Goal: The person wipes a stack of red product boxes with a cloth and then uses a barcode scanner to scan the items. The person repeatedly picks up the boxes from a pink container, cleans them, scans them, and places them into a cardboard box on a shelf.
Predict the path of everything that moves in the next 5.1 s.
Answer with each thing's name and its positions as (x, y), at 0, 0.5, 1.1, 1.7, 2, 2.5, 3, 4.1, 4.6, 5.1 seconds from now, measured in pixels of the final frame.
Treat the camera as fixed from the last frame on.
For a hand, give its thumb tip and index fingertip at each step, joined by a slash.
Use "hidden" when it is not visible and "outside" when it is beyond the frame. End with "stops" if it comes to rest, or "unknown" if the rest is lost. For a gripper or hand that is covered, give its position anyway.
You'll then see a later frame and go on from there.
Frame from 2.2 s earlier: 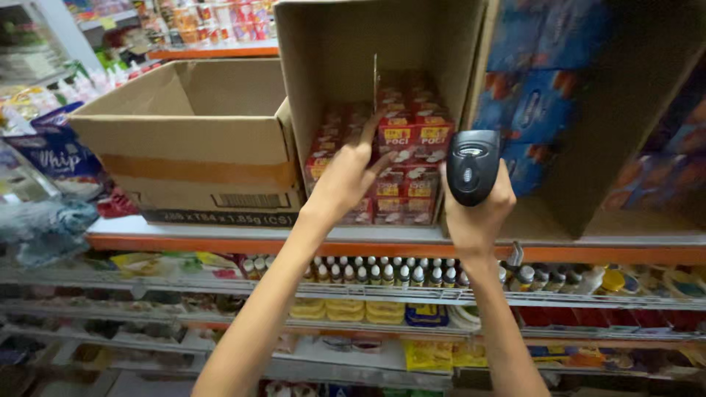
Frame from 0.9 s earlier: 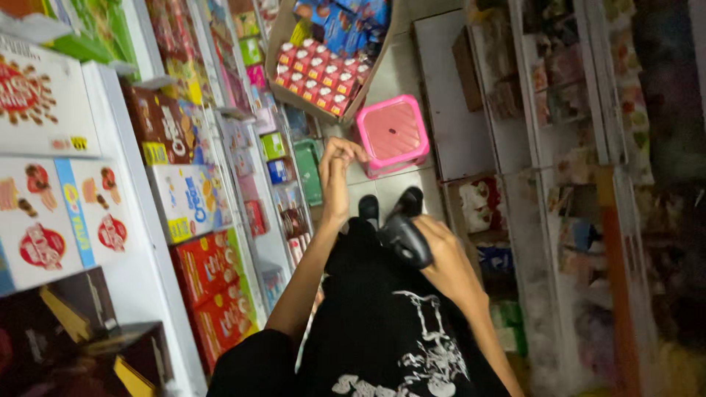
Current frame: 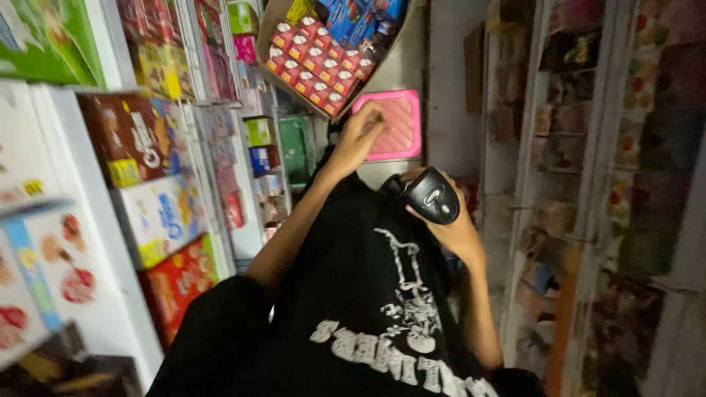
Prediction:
black barcode scanner: (431, 195) (398, 166) (425, 160) (438, 174) (514, 219) (517, 297) (553, 384) outside outside outside
wrapped pack of red tea boxes: hidden (365, 66) (362, 58) (409, 105) (458, 159) (471, 212) (480, 277) (518, 293) (501, 306) (457, 303)
blue and white checked cloth: outside outside outside outside outside outside outside (647, 358) (455, 342) (450, 334)
left hand: (385, 128)/(384, 124) (363, 106)/(381, 76) (354, 117)/(386, 84) (381, 123)/(421, 87) (437, 144)/(484, 106) (526, 150)/(522, 196) (526, 266)/(514, 292) (550, 261)/(552, 289) (502, 293)/(493, 304) (474, 294)/(469, 304)
right hand: (410, 207)/(426, 179) (407, 177)/(404, 148) (424, 172)/(434, 147) (436, 192)/(452, 165) (493, 204)/(492, 202) (500, 276)/(505, 268) (551, 357)/(576, 364) outside (469, 384)/(462, 396) (475, 368)/(481, 390)

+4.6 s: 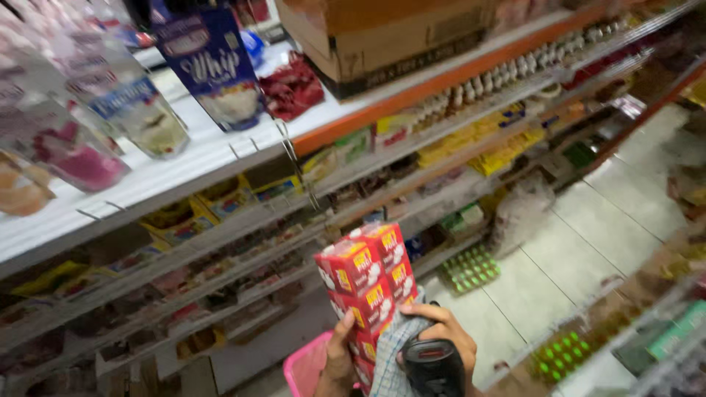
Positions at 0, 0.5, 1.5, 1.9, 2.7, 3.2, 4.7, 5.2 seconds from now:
black barcode scanner: (434, 367) (453, 304) (413, 278) (477, 291) (545, 212) (532, 118) (383, 209) (334, 237)
wrapped pack of red tea boxes: (368, 298) (381, 336) (400, 342) (410, 366) (504, 333) (496, 242) (336, 267) (248, 296)
blue and white checked cloth: (395, 347) (419, 329) (432, 334) (474, 369) (567, 275) (537, 154) (370, 237) (324, 270)
left hand: (347, 314)/(377, 296) (358, 335)/(386, 316) (386, 337)/(378, 313) (418, 368)/(388, 314) (518, 336)/(478, 262) (494, 267)/(461, 231) (287, 291)/(310, 254) (223, 303)/(252, 271)
right hand: (398, 352)/(420, 346) (419, 312)/(441, 295) (415, 302)/(412, 271) (437, 339)/(431, 285) (511, 250)/(515, 231) (517, 149)/(503, 147) (380, 262)/(369, 214) (335, 302)/(318, 245)

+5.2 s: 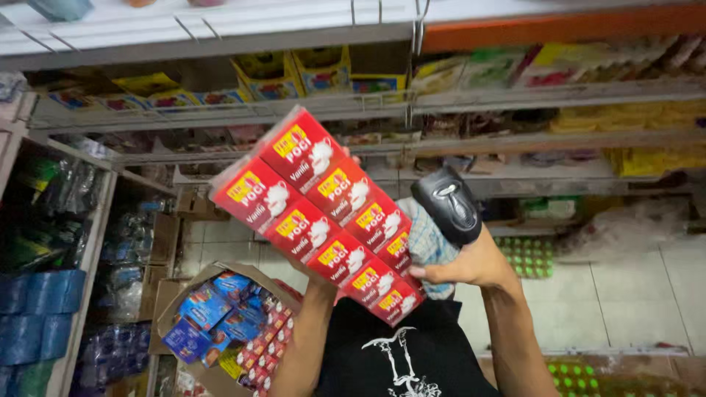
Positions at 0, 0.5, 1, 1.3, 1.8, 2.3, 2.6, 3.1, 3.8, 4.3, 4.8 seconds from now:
black barcode scanner: (448, 205) (453, 280) (601, 194) (604, 202) outside (660, 281) (606, 268) (563, 257) (614, 183) (502, 230) (478, 240)
wrapped pack of red tea boxes: (323, 218) (364, 225) (439, 236) (521, 277) (605, 316) (549, 214) (500, 157) (497, 135) (476, 199) (449, 265) (411, 303)
blue and white checked cloth: (428, 245) (414, 272) (532, 214) (580, 248) (656, 280) (594, 257) (554, 244) (523, 236) (562, 198) (480, 259) (442, 248)
left hand: (298, 217)/(334, 191) (355, 228)/(365, 207) (443, 283)/(442, 234) (488, 310)/(494, 223) (564, 325)/(574, 234) (548, 209)/(530, 179) (498, 143)/(481, 125) (469, 142)/(459, 115) (487, 231)/(435, 205) (435, 255)/(391, 220) (374, 283)/(395, 261)
right hand: (419, 277)/(422, 203) (411, 307)/(444, 243) (518, 240)/(547, 181) (606, 272)/(553, 221) (671, 305)/(671, 236) (588, 283)/(618, 257) (545, 266)/(563, 250) (514, 243)/(531, 233) (555, 210)/(582, 173) (475, 263)/(472, 229) (441, 264)/(479, 225)

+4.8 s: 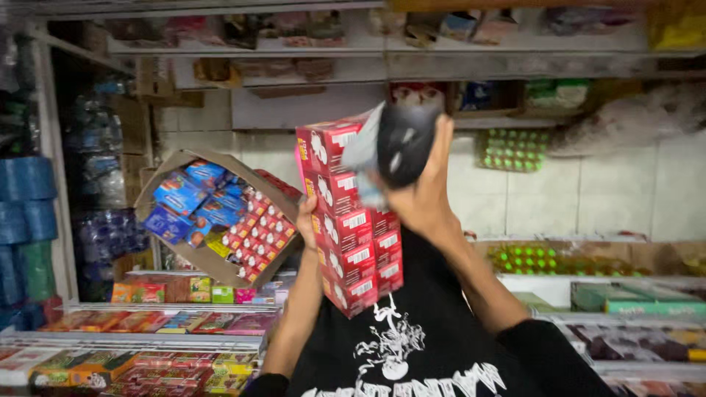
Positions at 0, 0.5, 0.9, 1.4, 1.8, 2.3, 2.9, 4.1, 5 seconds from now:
black barcode scanner: (406, 143) (374, 215) (391, 133) (367, 217) (436, 111) (345, 232) (390, 200) (499, 185) outside
wrapped pack of red tea boxes: (351, 215) (331, 202) (361, 224) (338, 181) (397, 230) (353, 213) (275, 119) (329, 163) (410, 176)
blue and white checked cloth: (365, 154) (343, 224) (344, 143) (332, 226) (386, 133) (318, 223) (352, 191) (458, 172) (641, 15)
left hand: (309, 196)/(335, 172) (286, 185)/(315, 155) (322, 193)/(358, 176) (288, 158)/(314, 129) (358, 187)/(397, 179) (321, 185)/(334, 170) (208, 129)/(232, 93) (294, 199)/(297, 139) (378, 210)/(378, 155)
right hand: (365, 173)/(408, 126) (364, 238)/(376, 194) (358, 162)/(387, 123) (354, 240)/(367, 192) (394, 138)/(420, 102) (343, 250)/(358, 198) (362, 204)/(389, 167) (441, 195)/(485, 160) outside

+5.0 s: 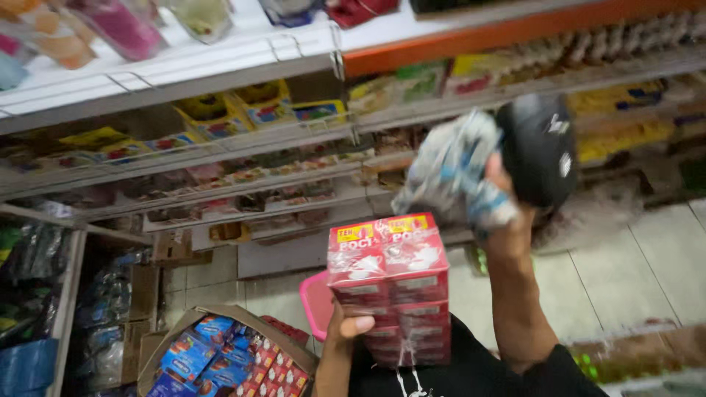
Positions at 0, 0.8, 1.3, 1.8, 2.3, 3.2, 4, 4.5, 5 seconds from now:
black barcode scanner: (538, 149) (312, 108) (387, 194) (454, 271) (437, 283) (394, 286) (376, 297) (459, 283) (447, 259)
wrapped pack of red tea boxes: (390, 287) (349, 260) (349, 255) (360, 251) (360, 262) (320, 257) (349, 234) (400, 230) (376, 224)
blue and white checked cloth: (458, 174) (333, 146) (289, 91) stops
left hand: (367, 319)/(362, 273) (317, 270)/(328, 224) (316, 256)/(323, 220) (357, 270)/(329, 224) (356, 279)/(332, 230) (310, 272)/(287, 232) (319, 235)/(318, 207) (376, 220)/(369, 207) (348, 218)/(348, 207)
right hand: (474, 159)/(469, 145) (344, 118)/(345, 98) unknown

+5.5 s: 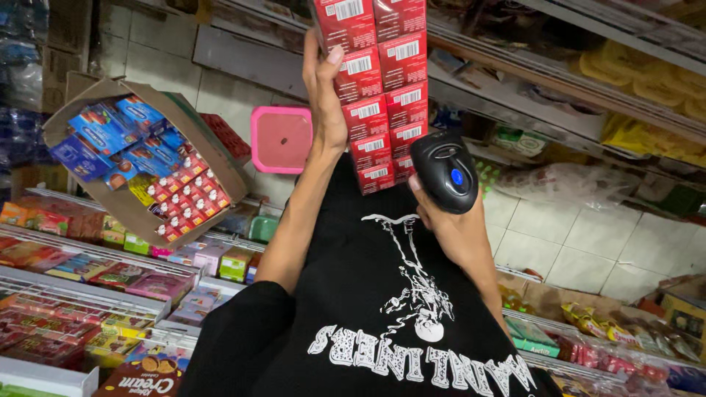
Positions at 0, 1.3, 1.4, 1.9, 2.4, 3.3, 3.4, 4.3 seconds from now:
black barcode scanner: (445, 172) (440, 218) (428, 221) (453, 223) (454, 231) (434, 233) (445, 237) (437, 174)
wrapped pack of red tea boxes: (375, 86) (389, 98) (393, 99) (383, 101) (383, 99) (385, 118) (387, 125) (361, 198)
left hand: (335, 56)/(342, 30) (349, 73)/(359, 42) (354, 75)/(364, 46) (339, 72)/(353, 44) (336, 71)/(349, 40) (330, 88)/(341, 55) (329, 91)/(340, 56) (302, 153)/(335, 140)
right hand: (409, 184)/(419, 186) (413, 228)/(423, 235) (405, 235)/(417, 242) (427, 235)/(434, 237) (430, 242)/(438, 247) (419, 253)/(426, 255) (426, 252)/(433, 251) (406, 190)/(412, 197)

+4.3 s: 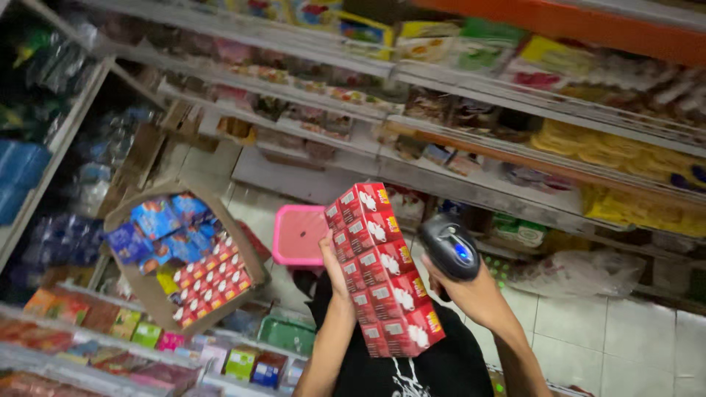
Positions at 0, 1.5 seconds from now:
wrapped pack of red tea boxes: (382, 270) (259, 270)
left hand: (329, 231)/(356, 219) (212, 270)/(225, 258)
right hand: (423, 262)/(429, 268) (262, 229)/(265, 237)

